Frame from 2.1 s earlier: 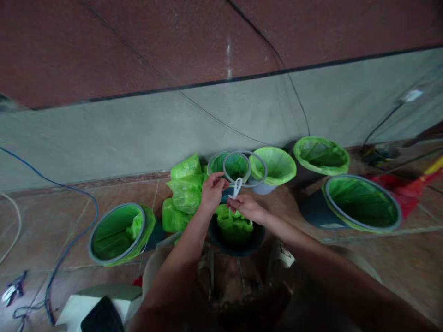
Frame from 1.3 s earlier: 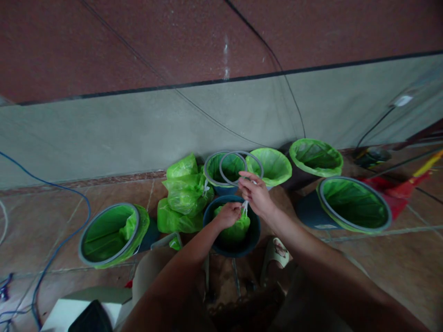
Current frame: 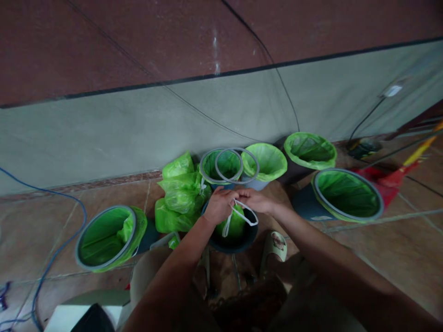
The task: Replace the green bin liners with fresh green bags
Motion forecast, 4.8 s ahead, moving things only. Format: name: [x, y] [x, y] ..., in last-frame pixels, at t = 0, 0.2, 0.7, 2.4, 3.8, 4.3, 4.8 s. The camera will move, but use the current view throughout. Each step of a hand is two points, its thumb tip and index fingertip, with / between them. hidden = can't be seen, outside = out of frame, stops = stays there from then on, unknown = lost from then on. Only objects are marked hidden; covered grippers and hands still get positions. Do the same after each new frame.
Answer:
left hand: [233, 201]/[239, 203] [235, 198]/[239, 198] [236, 199]/[237, 199] [235, 193]/[232, 200] [238, 200]/[234, 201] [235, 195]/[235, 192] [238, 195]/[236, 198]
right hand: [236, 201]/[235, 204] [236, 203]/[234, 204] [242, 193]/[240, 197] unknown

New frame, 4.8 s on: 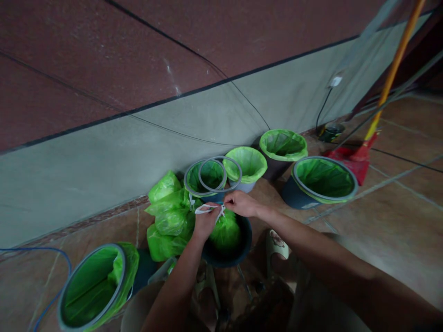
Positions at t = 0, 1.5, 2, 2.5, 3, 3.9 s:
green bag with white drawstring: [226, 231] [228, 231] [219, 231] [223, 231] [221, 245] [158, 186]
left hand: [222, 207]/[221, 210] [225, 224]/[227, 224] unknown
right hand: [227, 205]/[226, 210] [219, 205]/[222, 211] [218, 219]/[223, 223] [216, 208]/[223, 213] [212, 227]/[212, 224] [148, 173]/[153, 170]

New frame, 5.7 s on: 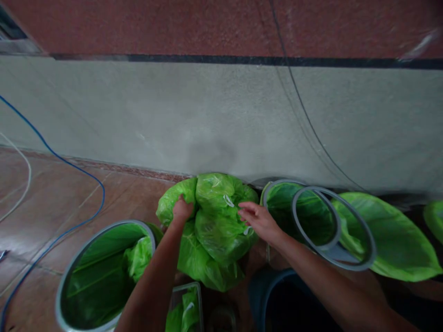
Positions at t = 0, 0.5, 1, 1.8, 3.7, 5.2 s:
fresh green bin liner: [184, 312] [181, 325] outside outside hidden hidden
tied green trash bag: [176, 201] [174, 211] stops
right hand: [239, 212]/[237, 209] outside outside outside unknown

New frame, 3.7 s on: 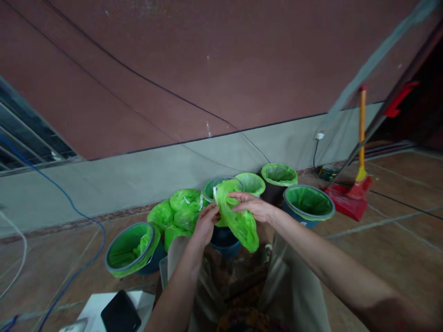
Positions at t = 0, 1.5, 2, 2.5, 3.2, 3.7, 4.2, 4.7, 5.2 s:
fresh green bin liner: [237, 214] hidden hidden [247, 219] [252, 178] [249, 181] [249, 183] [255, 168] [267, 168]
right hand: [233, 212]/[225, 197] [182, 239]/[173, 225] [168, 241]/[164, 242] [159, 270]/[153, 242] [245, 196]/[242, 185] [262, 191]/[263, 193] [278, 192]/[277, 192] [264, 184]/[262, 182] [267, 185]/[264, 180]

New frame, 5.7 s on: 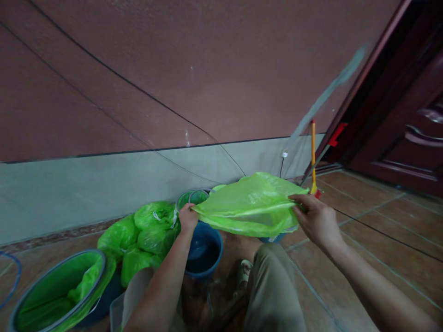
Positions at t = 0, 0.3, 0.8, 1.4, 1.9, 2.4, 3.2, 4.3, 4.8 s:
fresh green bin liner: [251, 205] [242, 206] [223, 222] [216, 243] [182, 276] [166, 292] [175, 257] [190, 251] [184, 257]
left hand: [194, 210]/[196, 207] [180, 192]/[182, 188] [166, 211]/[167, 212] [185, 235]/[189, 237] [145, 268]/[144, 261] [124, 286]/[125, 277] [120, 276]/[118, 266] [116, 246]/[115, 245] [116, 237]/[117, 241]
right hand: [293, 207]/[287, 201] [310, 183]/[301, 177] [271, 257]/[256, 244] [199, 304]/[186, 295] [225, 240]/[227, 242] [208, 251]/[205, 255] [235, 225]/[219, 236] [244, 218]/[243, 218] [232, 213]/[233, 217]

